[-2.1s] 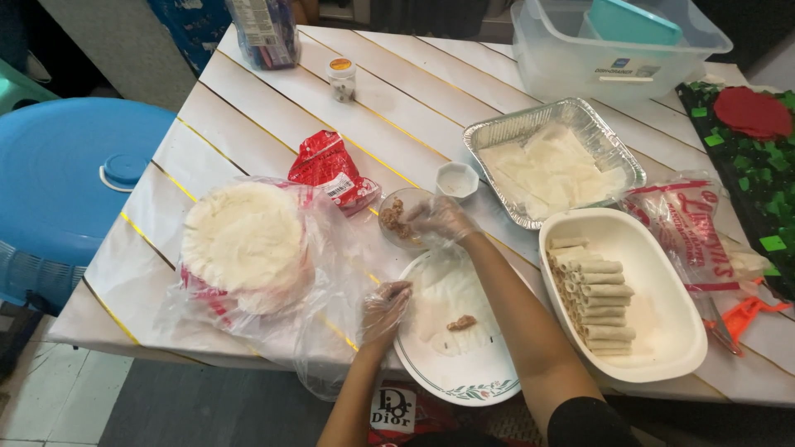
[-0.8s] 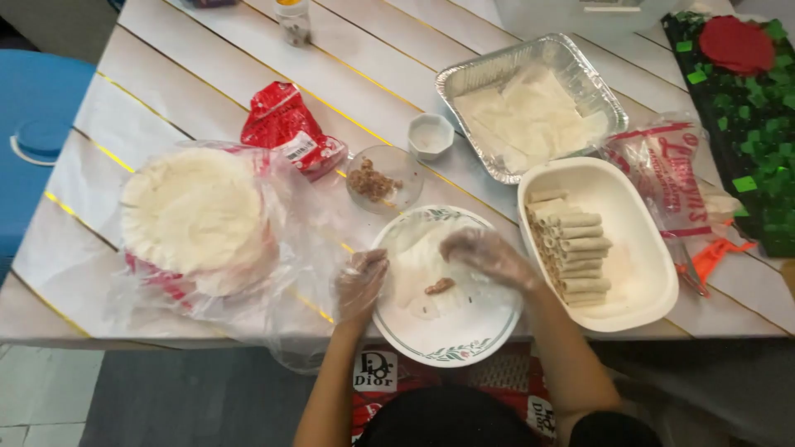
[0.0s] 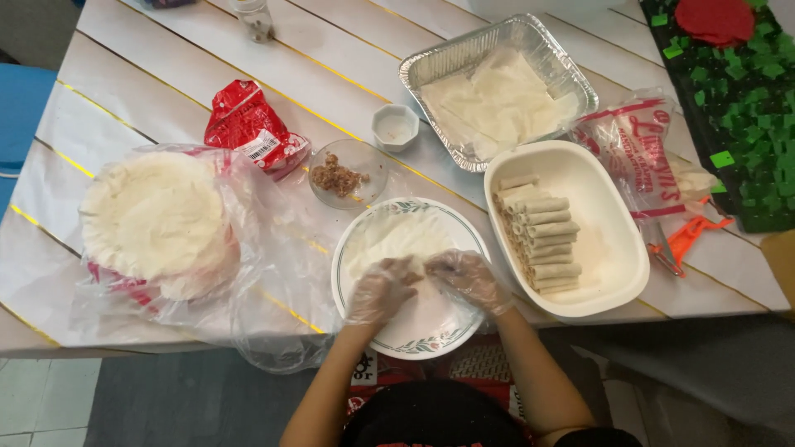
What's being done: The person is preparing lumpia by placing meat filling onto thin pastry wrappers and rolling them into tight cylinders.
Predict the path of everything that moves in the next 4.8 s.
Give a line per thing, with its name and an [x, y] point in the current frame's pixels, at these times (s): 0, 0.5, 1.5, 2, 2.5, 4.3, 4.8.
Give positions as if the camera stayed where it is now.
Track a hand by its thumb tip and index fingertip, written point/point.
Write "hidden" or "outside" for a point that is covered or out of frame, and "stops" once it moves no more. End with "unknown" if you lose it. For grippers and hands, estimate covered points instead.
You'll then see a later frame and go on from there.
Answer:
left hand: [417, 291]/[411, 267] [416, 286]/[410, 276] [417, 287]/[414, 271] [423, 277]/[412, 270] [414, 283]/[396, 269] [473, 290]/[457, 289] [443, 262]/[424, 272]
right hand: [429, 275]/[422, 269] [431, 280]/[424, 274] [428, 284]/[426, 260] [456, 272]/[446, 265] [430, 282]/[424, 260] [452, 270]/[447, 277] [447, 245]/[445, 254]

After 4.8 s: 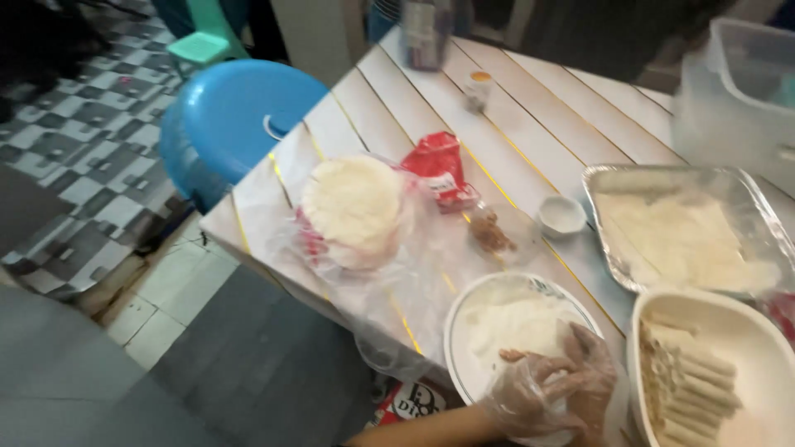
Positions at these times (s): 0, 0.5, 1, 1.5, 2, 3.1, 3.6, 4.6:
small log of brown meat filling: [518, 356] [518, 356] [518, 356] [520, 353] [525, 348] [528, 347] [531, 346] [529, 339]
left hand: [563, 353]/[541, 352] [609, 367]/[605, 366] [580, 414]/[572, 410] [508, 365]/[506, 358] [523, 355]/[516, 352] [504, 355]/[493, 347] [524, 361]/[518, 350] [509, 392]/[519, 374]
right hand: [578, 337]/[574, 345] [569, 333]/[559, 326] [557, 349]/[585, 323] [534, 360]/[533, 350] [548, 352]/[543, 341] [542, 356]/[542, 341] [543, 346]/[542, 345] [574, 348]/[576, 353]

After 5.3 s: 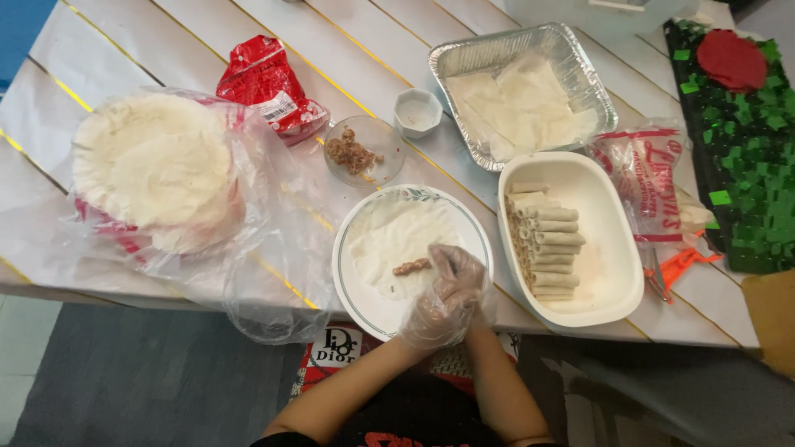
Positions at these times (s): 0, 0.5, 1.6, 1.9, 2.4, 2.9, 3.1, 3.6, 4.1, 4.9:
left hand: [482, 303]/[470, 285] [416, 274]/[413, 272] [415, 272]/[413, 264] [412, 276]/[404, 264] [393, 278]/[383, 270] [407, 273]/[402, 262] [400, 271]/[391, 268] [406, 274]/[399, 267] [404, 268]/[400, 261] [406, 275]/[401, 270]
right hand: [468, 295]/[432, 254] [428, 266]/[429, 263] [433, 273]/[434, 268] [421, 274]/[420, 253] [423, 277]/[426, 265] [420, 274]/[415, 269] [418, 276]/[415, 272] [427, 269]/[423, 262] [415, 277]/[414, 271] [420, 276]/[422, 273]

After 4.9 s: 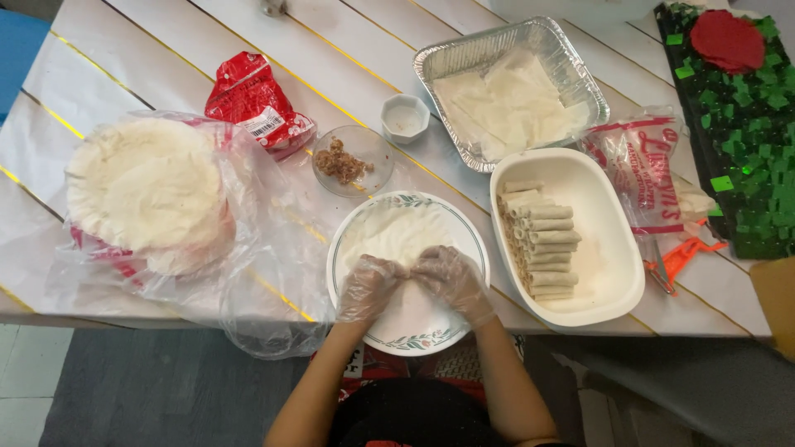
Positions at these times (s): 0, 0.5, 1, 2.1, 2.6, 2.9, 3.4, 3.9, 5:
thin white lumpia wrapper: [397, 241] [397, 241] [397, 241] [397, 241] [396, 247] [399, 243] [410, 243] [415, 239] [422, 251]
left hand: [401, 279]/[396, 274] [384, 265]/[377, 257] [422, 289]/[410, 299] [330, 290]/[329, 287] [311, 280]/[312, 265] [359, 286]/[375, 274] [365, 281]/[386, 264] [364, 246]/[386, 226] [434, 214]/[433, 219]
right hand: [413, 280]/[415, 277] [436, 258]/[440, 258] [428, 266]/[449, 276] [373, 297]/[379, 290] [380, 288]/[382, 290] [399, 272]/[409, 271] [405, 273]/[409, 269] [399, 286]/[390, 262] [468, 272]/[464, 261]

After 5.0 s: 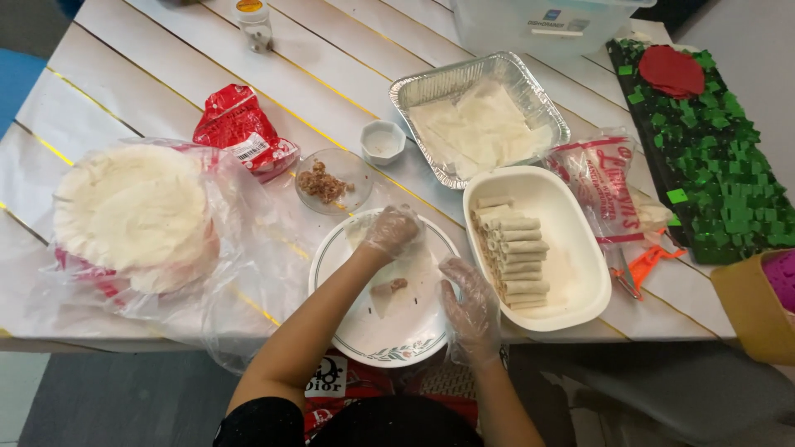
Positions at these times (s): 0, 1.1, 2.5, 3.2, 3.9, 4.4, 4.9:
thin white lumpia wrapper: [400, 267] [376, 263] [375, 261] [376, 260] [373, 256] stops
left hand: [410, 231]/[410, 235] [343, 251]/[360, 238] [350, 284]/[367, 265] [351, 278]/[371, 264] [370, 305]/[370, 307] [374, 294]/[374, 296] [381, 305]/[378, 287]
right hand: [440, 282]/[436, 270] [395, 288]/[390, 272] [418, 245]/[395, 240] [421, 265]/[400, 251] [416, 311]/[394, 288] [415, 293]/[395, 279] [402, 281]/[399, 277]

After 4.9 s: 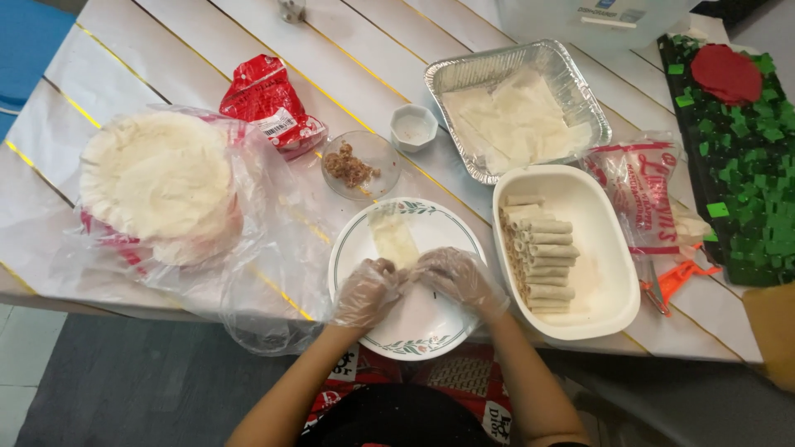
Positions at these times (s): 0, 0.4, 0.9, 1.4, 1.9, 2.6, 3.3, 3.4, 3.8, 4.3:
left hand: [399, 298]/[397, 278] [398, 296]/[396, 292] [399, 275]/[391, 273] [410, 271]/[405, 268] [399, 295]/[413, 280] [409, 274]/[404, 272] [397, 283]/[390, 271] [395, 281]/[388, 271] [405, 283]/[399, 269] [394, 293]/[406, 273]
right hand: [425, 277]/[422, 272] [420, 283]/[416, 275] [415, 265]/[423, 265] [412, 265]/[420, 265] [412, 264]/[419, 259] [412, 275]/[408, 266] [430, 268]/[415, 258] [431, 269]/[410, 260] [427, 174]/[426, 157] [418, 220]/[408, 215]

